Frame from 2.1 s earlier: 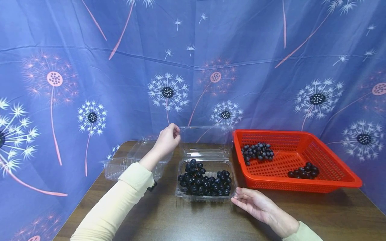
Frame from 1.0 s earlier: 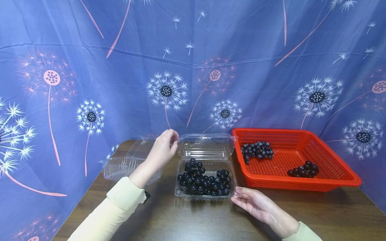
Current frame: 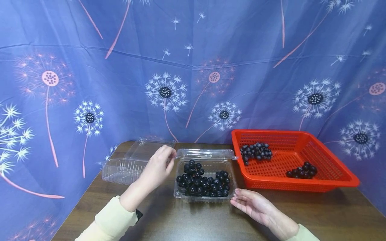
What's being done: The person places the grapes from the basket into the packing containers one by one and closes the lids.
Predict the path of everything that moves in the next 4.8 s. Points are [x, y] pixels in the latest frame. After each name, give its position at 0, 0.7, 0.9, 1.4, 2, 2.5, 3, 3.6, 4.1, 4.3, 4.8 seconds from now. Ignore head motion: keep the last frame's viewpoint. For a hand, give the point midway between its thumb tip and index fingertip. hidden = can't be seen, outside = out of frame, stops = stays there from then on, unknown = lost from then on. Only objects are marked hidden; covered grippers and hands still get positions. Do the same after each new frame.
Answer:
left hand: [176, 159] [176, 173] [176, 177] [176, 184] [177, 190] [176, 192] [176, 193] [175, 197] [177, 199] stops

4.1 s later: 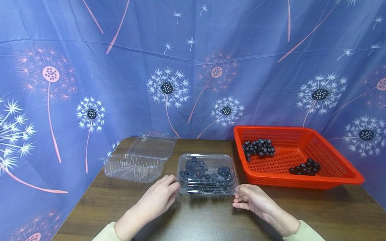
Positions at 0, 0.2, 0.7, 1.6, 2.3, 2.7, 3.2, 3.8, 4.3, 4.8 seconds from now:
left hand: [179, 196] [180, 195] [181, 195] [179, 184] [184, 190] stops

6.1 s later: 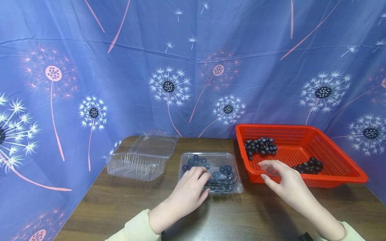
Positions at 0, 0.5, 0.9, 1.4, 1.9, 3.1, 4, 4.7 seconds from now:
clear clamshell container filled with grapes: [210, 174] [210, 174] [210, 174] [210, 174] [210, 170] [210, 155] [212, 147] [212, 144]
left hand: [214, 185] [216, 189] [213, 189] [212, 187] [212, 181] [214, 164] [217, 153] [216, 148]

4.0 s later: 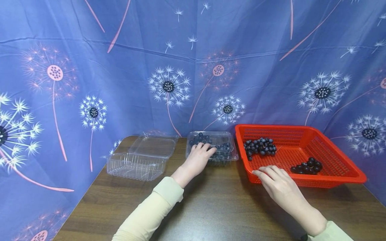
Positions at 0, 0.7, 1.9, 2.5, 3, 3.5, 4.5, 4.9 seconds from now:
left hand: [216, 153] [216, 148] [213, 150] [186, 142] [160, 137] [137, 142] [120, 155] [116, 158]
right hand: [262, 176] [262, 175] [261, 175] [263, 173] [276, 162] [293, 156] [304, 166] [307, 170]

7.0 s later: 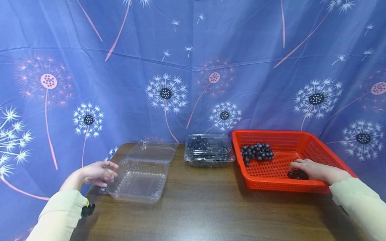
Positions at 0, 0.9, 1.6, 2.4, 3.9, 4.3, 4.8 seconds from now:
empty clear clamshell container: [142, 170] [144, 171] [144, 168] [147, 163] [169, 164] [176, 167] [185, 169]
small bunch of black grapes: [299, 174] [299, 174] [297, 173] [299, 167] [300, 157] [299, 156] [298, 154]
left hand: [115, 175] [118, 177] [118, 174] [118, 168] [139, 166] [146, 169] [155, 172]
right hand: [300, 180] [304, 178] [304, 176] [305, 169] [306, 159] [305, 159] [303, 157]

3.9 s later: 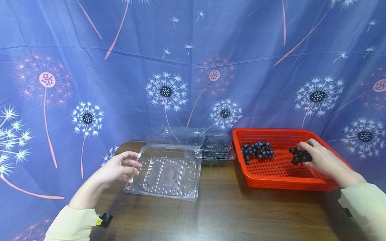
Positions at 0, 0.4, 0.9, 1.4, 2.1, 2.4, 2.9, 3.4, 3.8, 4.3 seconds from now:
empty clear clamshell container: [169, 163] [177, 166] [185, 167] [195, 171] [203, 171] [206, 170] [208, 169] stops
small bunch of black grapes: [300, 155] [300, 155] [299, 153] [292, 151] [285, 151] [281, 150] [271, 150] [259, 154] [251, 158] [240, 166]
left hand: [139, 165] [146, 168] [155, 170] [165, 173] [175, 176] [178, 178] [182, 181] [183, 184] stops
right hand: [307, 158] [306, 157] [304, 155] [298, 154] [291, 153] [287, 152] [278, 151] [267, 156] [256, 160] [245, 169]

